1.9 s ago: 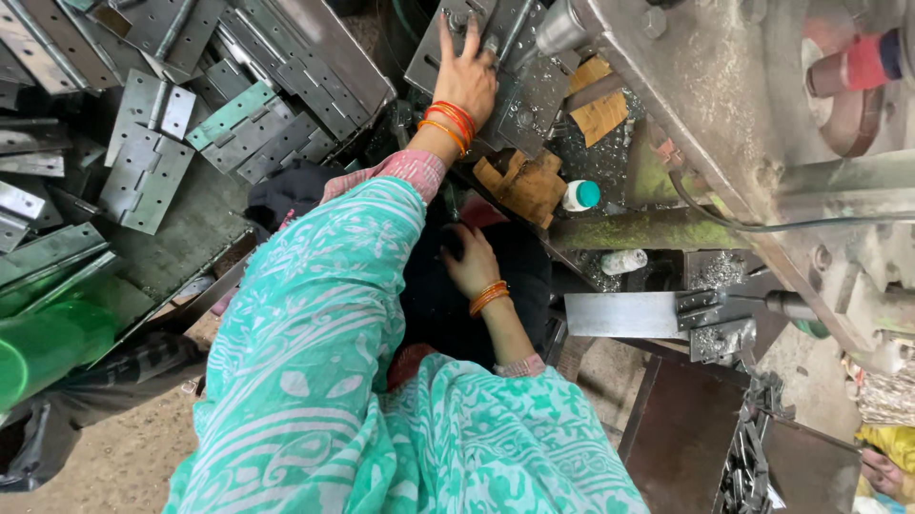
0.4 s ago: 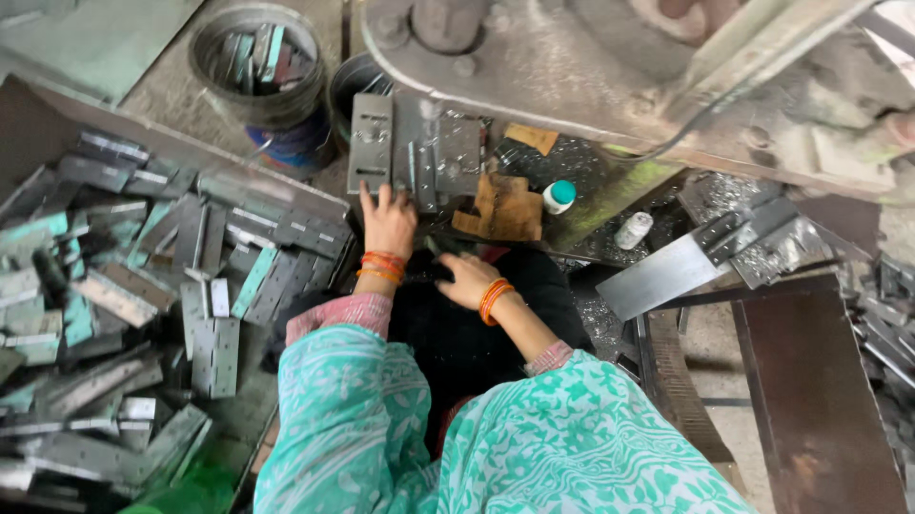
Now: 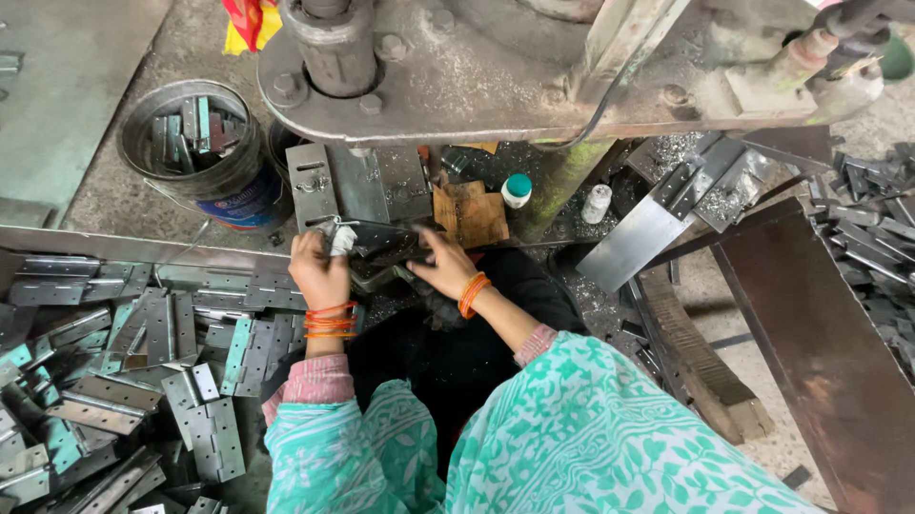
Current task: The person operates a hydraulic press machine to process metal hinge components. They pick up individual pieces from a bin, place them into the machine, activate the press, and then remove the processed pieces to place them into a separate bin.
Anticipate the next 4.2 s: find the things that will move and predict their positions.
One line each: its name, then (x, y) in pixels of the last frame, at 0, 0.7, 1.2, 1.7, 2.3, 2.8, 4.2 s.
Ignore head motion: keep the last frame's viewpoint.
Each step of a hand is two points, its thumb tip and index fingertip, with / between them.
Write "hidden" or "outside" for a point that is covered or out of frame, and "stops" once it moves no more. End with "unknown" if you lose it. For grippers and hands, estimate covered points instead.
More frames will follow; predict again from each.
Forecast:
steel lever handle with black grip: (383, 274) (383, 274) (399, 275) (401, 278) (407, 288) (407, 291) (397, 279)
grey steel hinge: (379, 240) (377, 208) (374, 178) (371, 172) (367, 168) (362, 163) (358, 146)
left hand: (342, 242)/(331, 247) (357, 217)/(338, 200) (391, 233)/(377, 210) (386, 224)/(374, 205) (386, 215)/(373, 201) (375, 199)/(369, 196) (382, 191)/(371, 184)
right hand: (410, 266)/(416, 230) (403, 244)/(394, 228) (428, 305)/(422, 275) (428, 307)/(422, 283) (431, 322)/(424, 301) (430, 313)/(422, 294) (426, 304)/(417, 283)

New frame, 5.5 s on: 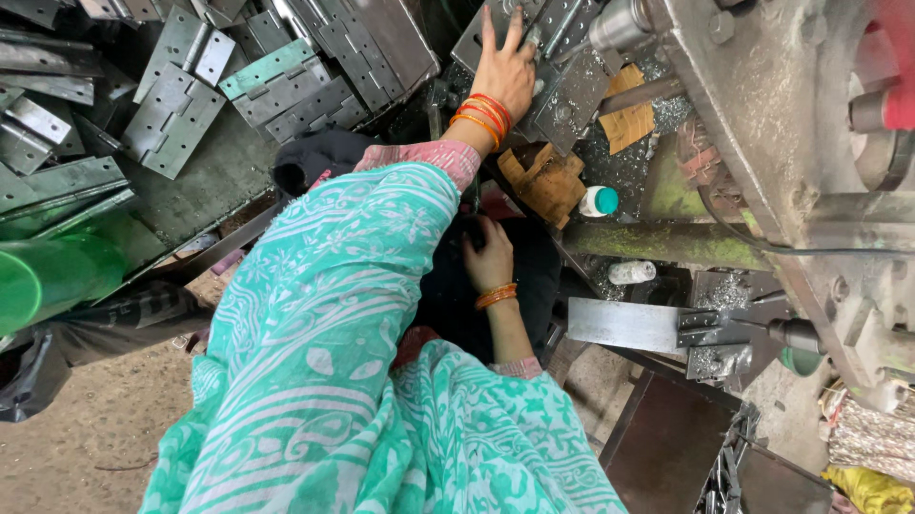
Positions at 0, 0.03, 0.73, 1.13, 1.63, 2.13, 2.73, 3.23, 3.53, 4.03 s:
steel lever handle with black grip: (470, 210) (469, 209) (476, 213) (463, 222) (456, 204) (453, 200) (463, 185) (479, 192) (488, 197) (498, 216)
grey steel hinge: (563, 29) (564, 28) (564, 29) (564, 27) (539, 40) (539, 40) (539, 40) (539, 40) (539, 40) hidden
grey steel hinge: (283, 91) (283, 91) (283, 91) (283, 91) (283, 91) (272, 106) (267, 95) (268, 103) (275, 106) (519, 123)
left hand: (527, 78)/(520, 66) (528, 77)/(521, 64) (526, 76)/(521, 56) (531, 74)/(525, 55) (454, 89)/(446, 57) (286, 145)/(285, 131) (273, 149)/(274, 123) (278, 151)/(270, 115) (284, 137)/(253, 103) (495, 185)/(513, 169)
right hand: (462, 234)/(472, 214) (463, 235)/(472, 214) (469, 233)/(477, 209) (454, 241)/(463, 222) (455, 244)/(466, 216) (461, 238)/(471, 216) (466, 235)/(472, 215) (472, 248)/(481, 224) (476, 251)/(487, 227) (478, 259)/(488, 235)

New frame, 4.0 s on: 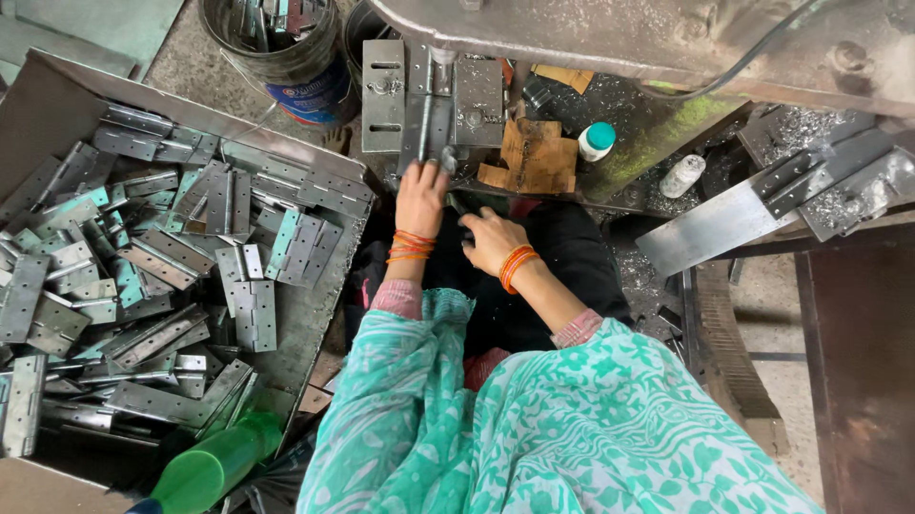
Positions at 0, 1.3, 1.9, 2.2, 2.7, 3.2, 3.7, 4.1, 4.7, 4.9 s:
steel lever handle with black grip: (457, 204) (458, 204) (451, 212) (451, 232) (449, 204) (459, 220) (456, 211) (452, 208) (443, 192) (443, 192)
grey steel hinge: (426, 128) (441, 99) (438, 87) (435, 86) (439, 67) (444, 57) (434, 118) (433, 142) (465, 110) (436, 120)
left hand: (434, 185)/(436, 164) (434, 146)/(429, 140) (433, 132)/(431, 128) (435, 127)/(431, 122) (435, 110)/(430, 100) (442, 93)/(432, 90) (440, 169)/(430, 162) (430, 178)/(427, 167) (418, 130)/(396, 106) (439, 155)/(421, 131)
right hand: (465, 247)/(463, 223) (476, 251)/(473, 228) (472, 257)/(467, 233) (469, 278)/(466, 255) (473, 247)/(471, 222) (474, 269)/(470, 248) (468, 247)/(466, 224) (464, 229)/(470, 191) (490, 134)/(496, 124) (461, 166)/(452, 139)

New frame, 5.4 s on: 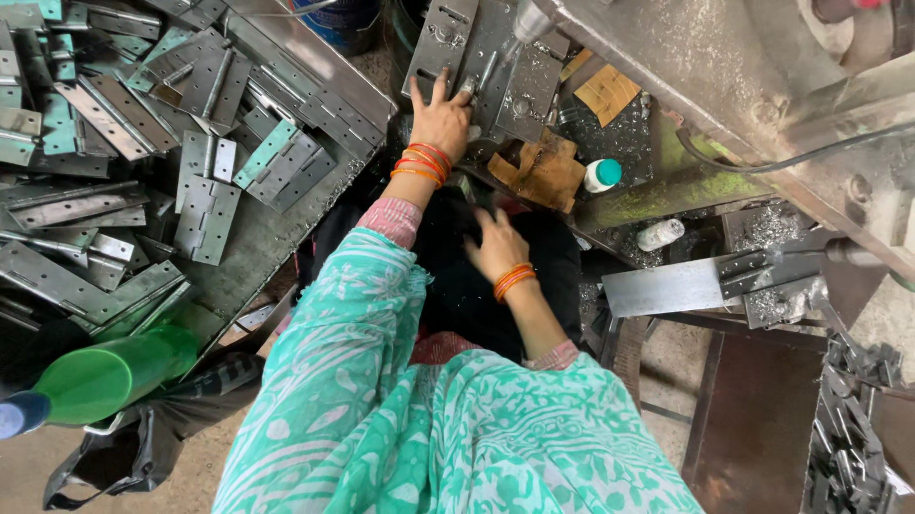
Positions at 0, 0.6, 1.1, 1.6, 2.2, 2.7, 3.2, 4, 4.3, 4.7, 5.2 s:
steel lever handle with black grip: (466, 193) (464, 186) (468, 179) (462, 202) (466, 193) (439, 172) (443, 163) (466, 191) (464, 182) (463, 176) (464, 175)
grey steel hinge: (486, 77) (491, 54) (497, 37) (501, 35) (514, 3) (501, 15) (501, 15) (501, 15) hidden hidden hidden
steel hinge with teal leaf: (266, 154) (266, 154) (266, 154) (266, 154) (266, 154) (244, 159) (252, 137) (457, 97) (491, 64) (493, 45) (490, 39)
left hand: (473, 128)/(468, 110) (477, 94)/(473, 88) (481, 89)/(480, 83) (481, 96)/(480, 88) (494, 64)/(488, 57) (328, 158)/(310, 137) (297, 163)/(267, 138) (471, 151)/(472, 120) (463, 146)/(485, 109) (471, 123)/(486, 85) (468, 123)/(488, 84)
right hand: (466, 245)/(475, 211) (464, 236)/(473, 207) (470, 228)/(479, 199) (456, 253)/(461, 228) (457, 246)/(461, 225) (467, 216)/(469, 194) (469, 209)/(474, 187) (469, 217)/(477, 191) (465, 222)/(474, 193) (464, 230)/(472, 199) (469, 221)/(475, 193)

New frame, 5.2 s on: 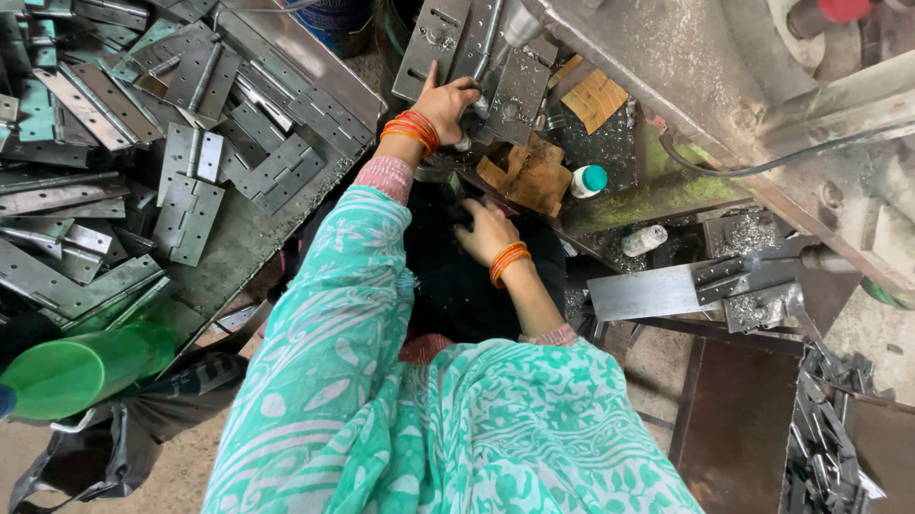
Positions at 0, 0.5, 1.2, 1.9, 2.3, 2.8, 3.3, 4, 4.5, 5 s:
steel lever handle with black grip: (455, 188) (451, 194) (451, 204) (452, 193) (454, 196) (453, 215) (454, 189) (449, 198) (453, 190) (458, 183)
steel hinge with teal leaf: (483, 60) (484, 56) (482, 73) (479, 61) (484, 58) (496, 52) (493, 38) (479, 42) (468, 115) (498, 133)
left hand: (458, 138)/(477, 101) (472, 137)/(476, 97) (468, 134)/(461, 110) (464, 104)/(462, 95) (470, 99)/(468, 88) (481, 92)/(474, 85) (474, 83)/(469, 79) (466, 94)/(461, 85) (445, 159)/(442, 148) (456, 128)/(460, 111)
right hand: (459, 234)/(465, 206) (452, 252)/(456, 225) (451, 258)/(455, 235) (454, 243)/(461, 218) (454, 249)/(461, 221) (444, 263)/(447, 242) (459, 235)/(465, 209) (451, 247)/(454, 220) (452, 238)/(461, 202) (514, 154)/(523, 139)

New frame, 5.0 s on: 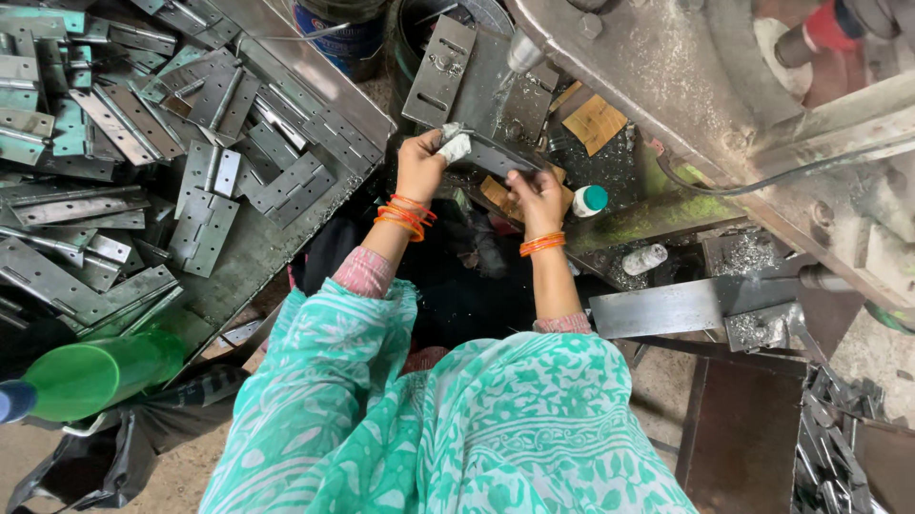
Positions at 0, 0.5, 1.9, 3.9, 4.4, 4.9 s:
steel lever handle with black grip: (457, 203) (457, 203) (452, 223) (436, 211) (443, 199) (456, 211)
steel hinge with teal leaf: (497, 154) (471, 122) (482, 85) hidden hidden hidden
grey steel hinge: (293, 191) (293, 191) (293, 191) (285, 199) (365, 173) (463, 141)
left hand: (458, 150)/(462, 133) (460, 164)/(451, 139) (466, 127)/(464, 120) (311, 211)/(299, 190) unknown
right hand: (513, 174)/(521, 160) (471, 182)/(474, 146) (445, 272)/(451, 249) (459, 248)/(461, 226) (461, 236)/(462, 217) (461, 239)/(462, 217)

